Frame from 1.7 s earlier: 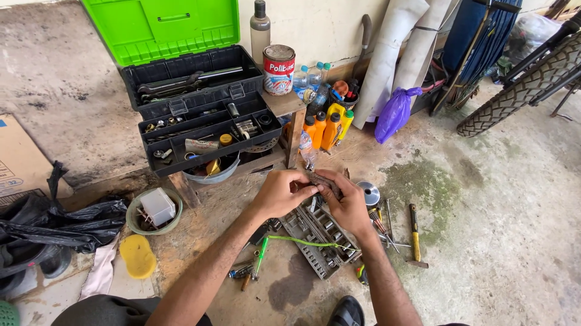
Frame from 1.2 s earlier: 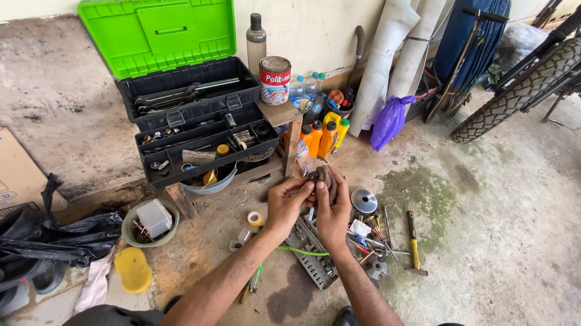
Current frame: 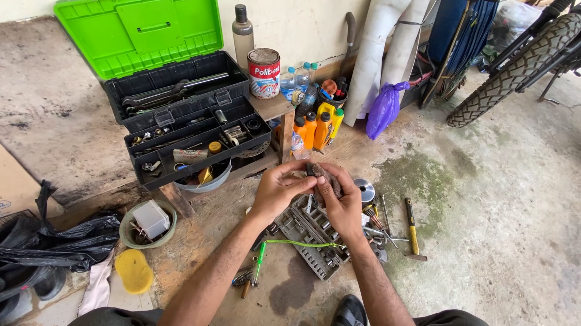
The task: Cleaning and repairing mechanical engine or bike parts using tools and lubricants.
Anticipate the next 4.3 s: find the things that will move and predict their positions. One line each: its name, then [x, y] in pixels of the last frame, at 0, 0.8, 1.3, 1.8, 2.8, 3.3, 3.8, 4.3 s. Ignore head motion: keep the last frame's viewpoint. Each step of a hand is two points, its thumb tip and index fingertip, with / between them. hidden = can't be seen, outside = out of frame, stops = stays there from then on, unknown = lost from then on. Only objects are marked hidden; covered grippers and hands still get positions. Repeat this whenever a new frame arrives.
dirty brown rag: [327, 180] [337, 186] [335, 189] [329, 200] [331, 203] [343, 183] [322, 197] [315, 193]
black rubber seal ring: [310, 171] [319, 185] [318, 185] [317, 192] [314, 199] [306, 185] [303, 186] [302, 189]
left hand: [310, 180]/[312, 163] [320, 199]/[322, 174] [324, 203]/[322, 170] [320, 209]/[329, 180] [315, 213]/[327, 198] [307, 203]/[307, 172] [305, 203]/[306, 176] [299, 190]/[301, 194]
right hand: [321, 179]/[322, 166] [324, 187]/[328, 177] [321, 188]/[319, 180] [319, 189]/[319, 183] [322, 196]/[323, 182] [333, 184]/[336, 172] [311, 194]/[305, 187] [320, 208]/[296, 195]

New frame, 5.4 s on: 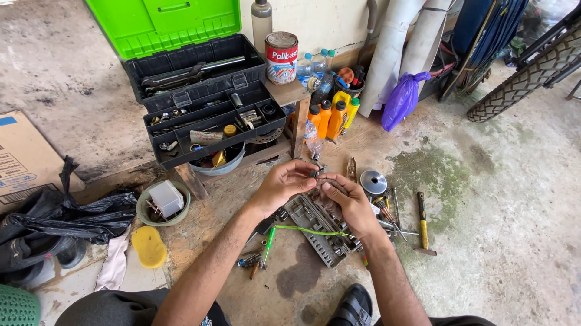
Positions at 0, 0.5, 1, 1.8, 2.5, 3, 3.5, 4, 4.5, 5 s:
dirty brown rag: [332, 189] [330, 185] [318, 135] [288, 100] [286, 105] [288, 97] stops
black rubber seal ring: [314, 175] [313, 171] [293, 133] [267, 108] [270, 107] [282, 113] [286, 119] hidden hidden hidden
left hand: [312, 184]/[317, 172] [315, 182]/[315, 166] [299, 141]/[296, 127] [272, 118]/[272, 103] [273, 118]/[276, 90] [288, 127]/[289, 95] [278, 119]/[280, 117] [284, 125]/[285, 118] [285, 129]/[286, 124] [288, 118]/[286, 112]
right hand: [323, 188]/[315, 181] [330, 178]/[322, 173] [314, 122]/[310, 120] [282, 99]/[285, 92] [280, 93]/[282, 85] [288, 117]/[289, 109] [295, 125]/[293, 122] [294, 122]/[294, 115] [299, 113]/[299, 111] [297, 112]/[297, 108]

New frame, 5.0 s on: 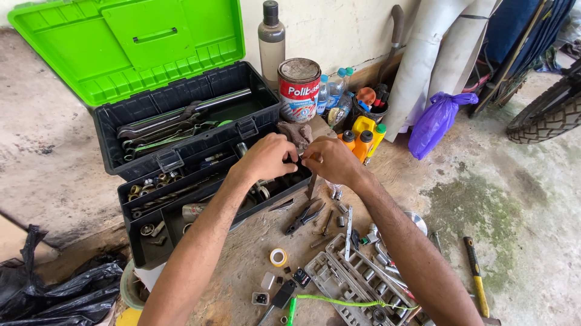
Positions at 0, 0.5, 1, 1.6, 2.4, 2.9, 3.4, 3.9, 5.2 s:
black rubber seal ring: hidden [283, 148] [273, 163] [251, 195] hidden hidden hidden hidden [370, 295]
left hand: [295, 170]/[292, 162] [292, 158]/[289, 150] [283, 175]/[279, 168] [269, 200]/[264, 192] [334, 239]/[331, 230] [363, 260]/[361, 254] [361, 290]/[361, 285] [354, 314]/[353, 309] [358, 297]/[352, 299]
right hand: [307, 164]/[305, 159] [304, 149]/[302, 140] [299, 159]/[297, 144] [285, 190]/[283, 167] [345, 257]/[341, 233] [407, 265]/[402, 244] [408, 298]/[402, 281] [387, 316]/[375, 301] [368, 303]/[372, 286]

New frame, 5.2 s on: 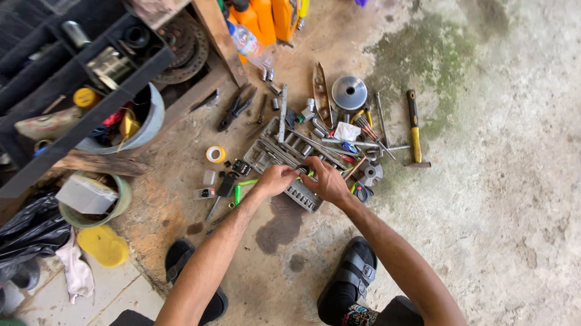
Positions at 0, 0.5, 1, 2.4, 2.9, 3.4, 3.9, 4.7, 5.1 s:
dirty brown rag: [156, 7] [156, 7] [156, 7] outside outside [188, 39] [249, 105] [299, 134] [307, 151]
black rubber seal ring: [303, 170] [268, 158] hidden outside outside [144, 52] [218, 104] [273, 135] [276, 138]
left hand: [298, 174]/[294, 177] [270, 164]/[267, 162] [174, 80]/[166, 76] outside outside [159, 55]/[160, 42] [223, 110]/[241, 102] [267, 140]/[273, 124] [285, 158]/[287, 138]
right hand: [302, 178]/[306, 161] [271, 175]/[269, 151] [193, 77]/[170, 45] outside outside [158, 59]/[133, 3] [228, 116]/[216, 80] [286, 148]/[291, 128] [298, 170]/[298, 147]

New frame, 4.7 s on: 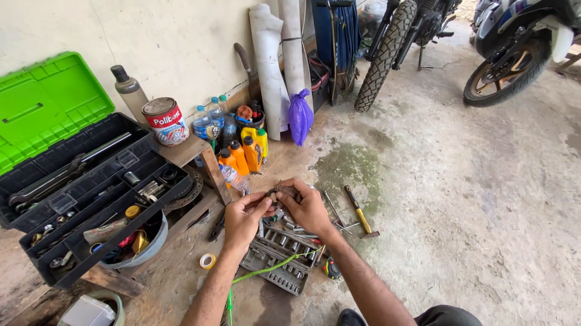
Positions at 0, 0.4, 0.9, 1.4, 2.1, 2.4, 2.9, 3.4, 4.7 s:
dirty brown rag: [283, 197] [290, 204] [285, 201] [280, 204] [270, 220] [289, 203] [288, 209] [295, 208] [287, 225]
black rubber seal ring: [271, 196] [272, 196] [275, 198] [265, 198] [259, 190] [274, 200] [273, 201] [281, 207] [276, 222]
left hand: [268, 200]/[269, 194] [278, 207]/[277, 200] [270, 201]/[271, 195] [266, 206]/[262, 194] [253, 198]/[253, 192] [266, 201]/[271, 191] [268, 206]/[276, 197] [281, 218]/[279, 196] [274, 232]/[275, 216]
right hand: [278, 198]/[279, 189] [286, 206]/[284, 195] [279, 201]/[279, 186] [278, 206]/[276, 192] [272, 211]/[272, 197] [287, 201]/[288, 192] [280, 212]/[278, 201] [285, 210]/[289, 199] [278, 221]/[277, 207]

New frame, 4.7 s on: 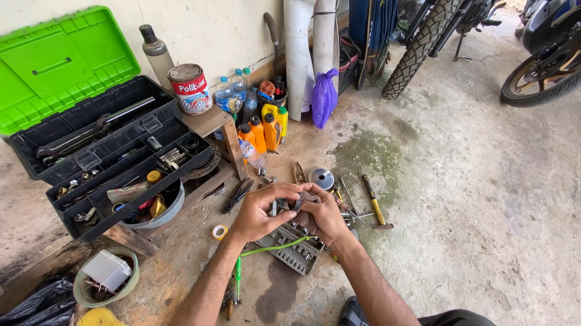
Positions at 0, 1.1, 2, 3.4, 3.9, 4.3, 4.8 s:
dirty brown rag: [308, 208] [307, 196] [310, 196] [293, 203] [286, 197] [262, 191] [235, 174]
black rubber seal ring: [296, 205] [284, 186] [298, 201] [280, 196] [268, 187] [242, 174] [193, 167]
left hand: [294, 215]/[297, 198] [286, 199]/[280, 171] [297, 217]/[295, 204] [287, 205]/[285, 198] [267, 196]/[268, 187] [245, 187]/[239, 177] [197, 182]/[186, 161]
right hand: [298, 203]/[298, 189] [304, 188]/[303, 178] [304, 186]/[299, 185] [287, 199]/[288, 187] [281, 200]/[281, 185] [261, 197]/[263, 178] [230, 174]/[238, 161]

